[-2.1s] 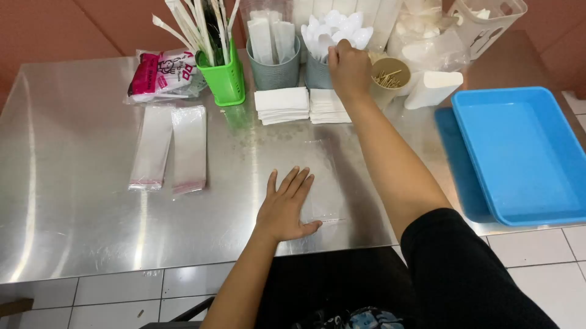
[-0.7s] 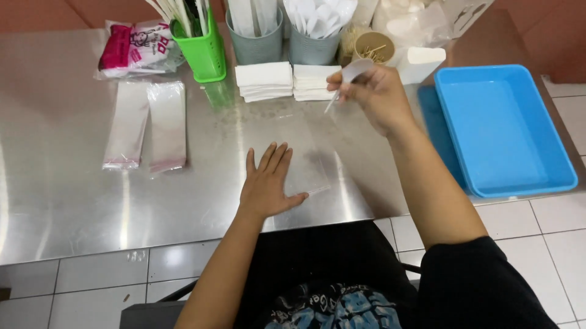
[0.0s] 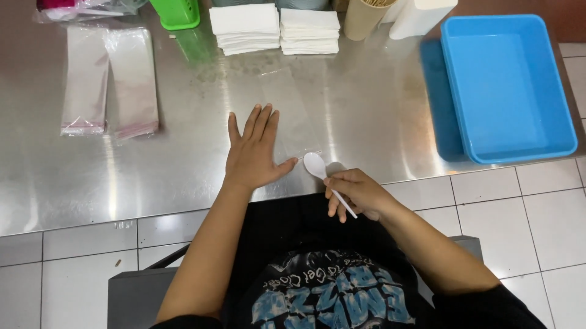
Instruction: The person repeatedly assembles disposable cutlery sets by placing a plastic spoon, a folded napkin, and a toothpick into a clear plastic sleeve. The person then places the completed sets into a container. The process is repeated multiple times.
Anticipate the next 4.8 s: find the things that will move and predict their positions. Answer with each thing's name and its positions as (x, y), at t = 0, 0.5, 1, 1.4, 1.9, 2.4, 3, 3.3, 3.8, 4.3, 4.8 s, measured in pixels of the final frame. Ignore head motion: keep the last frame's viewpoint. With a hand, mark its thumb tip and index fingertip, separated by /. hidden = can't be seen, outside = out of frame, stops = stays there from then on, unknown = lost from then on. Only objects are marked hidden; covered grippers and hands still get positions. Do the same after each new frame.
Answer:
clear plastic sleeve: (288, 114) (287, 113) (286, 112) (286, 111) (286, 131) (299, 146) (304, 150) (299, 145) (300, 133) (300, 128) (286, 133)
white plastic spoon: (329, 184) (321, 174) (331, 181) (324, 171) (326, 158) (344, 124) (306, 119) (296, 125) (294, 112) (295, 117) (284, 128)
left hand: (298, 159)/(276, 113) (298, 160)/(275, 114) (299, 159)/(272, 113) (301, 159)/(272, 113) (295, 154)/(269, 132) (314, 205)/(297, 171) (328, 220)/(309, 180) (335, 218)/(310, 177) (316, 211)/(311, 181) (327, 213)/(317, 177) (309, 203)/(301, 175)
right hand: (326, 180)/(323, 195) (318, 171)/(313, 181) (327, 177)/(325, 192) (319, 167)/(315, 181) (344, 165)/(341, 154) (371, 111)/(375, 104) (320, 88)/(319, 76) (302, 90)/(297, 79) (298, 88)/(291, 69) (294, 86)/(292, 72) (274, 92)/(275, 85)

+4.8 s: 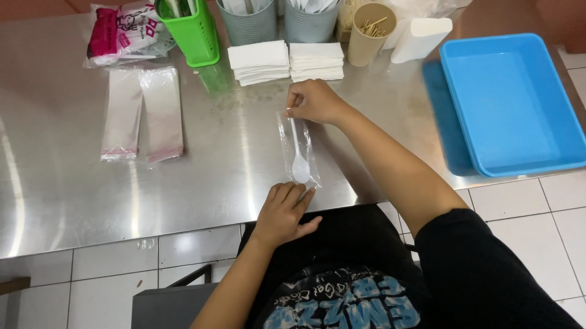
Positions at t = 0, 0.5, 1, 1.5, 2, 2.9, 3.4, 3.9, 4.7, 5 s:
clear plastic sleeve: (299, 152) (301, 151) (300, 138) (295, 143) (300, 151) (295, 153) (295, 153) (295, 153) (295, 153) (298, 147)
folded white napkin: (316, 51) (316, 51) (316, 51) (316, 51) (316, 51) (316, 51) (324, 51) (327, 48) (321, 94) (355, 111)
left hand: (322, 216)/(314, 190) (319, 212)/(313, 193) (304, 190)/(294, 168) (297, 167)/(291, 150) (283, 161)/(283, 144) (301, 47)/(298, 41) (304, 42)/(304, 39) (313, 34)/(314, 32) (302, 86)/(311, 73) (306, 151)/(272, 129)
right hand: (287, 116)/(287, 109) (291, 119)/(291, 115) (305, 97)/(304, 98) (319, 111)/(320, 111) (339, 105)/(347, 107) (341, 59)/(338, 57) (340, 62)/(336, 62) (342, 61)/(339, 61) (329, 93)/(329, 88) (365, 109)/(363, 108)

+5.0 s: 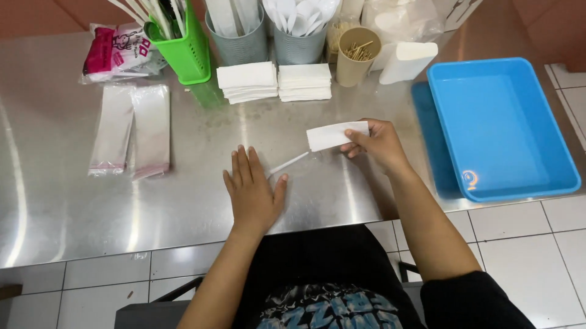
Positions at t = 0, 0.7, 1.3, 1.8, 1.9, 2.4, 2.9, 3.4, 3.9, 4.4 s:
folded white napkin: (337, 135) (339, 146) (318, 159) (308, 169) (305, 170) (296, 173) (289, 172) stops
left hand: (284, 176)/(252, 152) (291, 189)/(252, 160) (291, 191)/(253, 159) (295, 196)/(254, 160) (295, 196)/(255, 160) (295, 197)/(256, 160) (295, 197)/(256, 160) (292, 195)/(256, 161) (297, 213)/(286, 186) (270, 190)/(270, 175)
right hand: (346, 134)/(344, 132) (347, 146)/(346, 138) (331, 154)/(331, 153) (326, 164)/(326, 162) (323, 166)/(323, 163) (316, 171)/(314, 168) (311, 172)/(310, 164) (320, 145)/(314, 152) (320, 138)/(322, 123) (372, 40)/(361, 42)

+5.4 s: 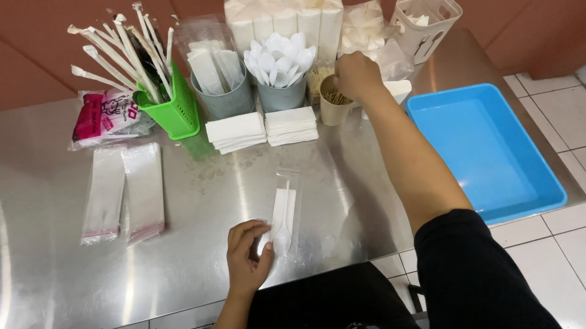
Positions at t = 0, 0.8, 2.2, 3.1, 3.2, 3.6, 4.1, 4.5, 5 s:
clear plastic sleeve: (285, 214) (285, 214) (294, 207) (299, 211) (299, 211) (299, 206) (300, 205) (283, 178) (257, 148)
white plastic spoon: (285, 219) hidden (291, 216) (294, 219) (295, 219) (297, 215) (293, 222) (280, 200) (256, 180)
folded white napkin: (283, 216) (283, 216) (291, 209) (295, 211) (296, 212) (299, 203) (294, 204) (277, 178) (250, 150)
wooden toothpick: hidden (302, 203) (313, 187) (311, 210) (310, 212) (319, 203) (319, 210) (306, 190) hidden
left hand: (269, 242)/(270, 229) (298, 221)/(291, 210) (310, 253)/(277, 216) (310, 253)/(279, 217) (310, 253)/(280, 216) (274, 231)/(265, 215) (269, 231)/(277, 235) (251, 218)/(265, 207) (238, 205)/(253, 193)
right hand: (342, 78)/(346, 82) (323, 193)/(317, 193) (328, 178)/(319, 176) (326, 196)/(315, 194) (324, 199)/(315, 196) (334, 190)/(329, 185) (341, 201)/(335, 204) (334, 180)/(328, 178) (283, 146)/(290, 150)

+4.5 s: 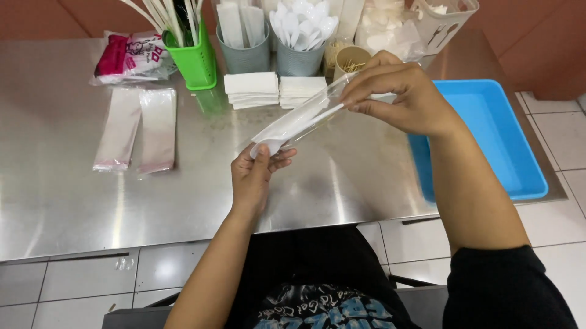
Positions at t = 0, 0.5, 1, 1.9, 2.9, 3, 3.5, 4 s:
clear plastic sleeve: (298, 120) (281, 76) (276, 134) (281, 152) (244, 6) (246, 8) (248, 12) (249, 14)
white plastic spoon: (295, 131) (282, 94) (282, 148) (284, 161) hidden hidden hidden hidden
folded white napkin: (292, 120) (274, 79) (274, 134) (280, 151) (246, 12) (248, 12) (248, 17) (249, 19)
left hand: (265, 147)/(278, 143) (259, 126)/(272, 122) (291, 145)/(288, 137) (294, 153)/(293, 158) (260, 64)/(249, 41) (264, 63)/(252, 42) (268, 59)/(256, 47) (270, 61)/(257, 56)
right hand: (348, 108)/(344, 104) (322, 34)/(328, 35) (287, 107)/(287, 104) (279, 143)/(278, 138) outside outside (252, 2)/outside (256, 7)/outside

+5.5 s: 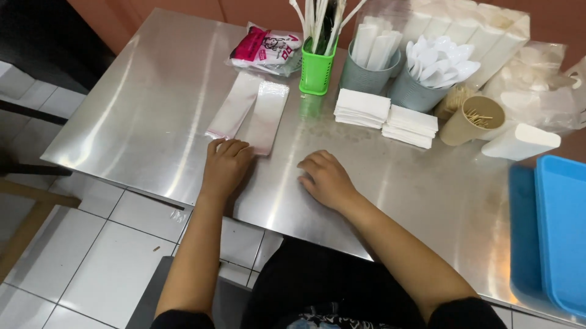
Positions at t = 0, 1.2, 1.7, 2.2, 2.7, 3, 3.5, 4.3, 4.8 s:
clear plastic sleeve: (234, 107) (374, 194) (379, 201) (389, 197) (386, 198) (382, 208) (387, 198) (395, 191) (388, 184)
left hand: (249, 155)/(251, 151) (361, 201)/(362, 198) (362, 203)/(365, 197) (380, 206)/(374, 187) (380, 227)/(370, 200) (381, 234)/(371, 204) (380, 215)/(378, 201) (381, 217)/(385, 183) (384, 218)/(384, 182)
right hand: (303, 179)/(301, 169) (388, 180)/(381, 182) (394, 194)/(393, 187) (411, 203)/(415, 192) (419, 187)/(423, 176) (394, 192)/(388, 186) (386, 219)/(388, 217) (395, 205)/(393, 195) (422, 80)/(424, 82)

